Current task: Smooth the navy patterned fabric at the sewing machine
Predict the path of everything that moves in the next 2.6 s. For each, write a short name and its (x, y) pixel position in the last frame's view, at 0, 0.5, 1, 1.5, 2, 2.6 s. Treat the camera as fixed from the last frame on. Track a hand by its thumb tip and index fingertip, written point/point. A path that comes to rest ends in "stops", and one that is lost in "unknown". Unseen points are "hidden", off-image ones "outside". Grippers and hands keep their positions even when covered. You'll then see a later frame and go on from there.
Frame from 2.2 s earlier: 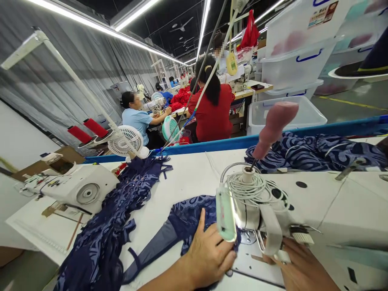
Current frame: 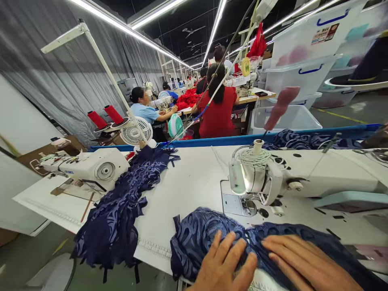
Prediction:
left hand: (261, 290)/(255, 258) (263, 276)/(263, 272) (258, 268)/(257, 259) (243, 254)/(241, 231) (231, 247)/(235, 220) (234, 247)/(237, 221)
right hand: (267, 254)/(258, 245) (241, 225)/(251, 230) (260, 231)/(255, 232) (260, 254)/(256, 234) (261, 263)/(255, 234) (262, 262)/(256, 235)

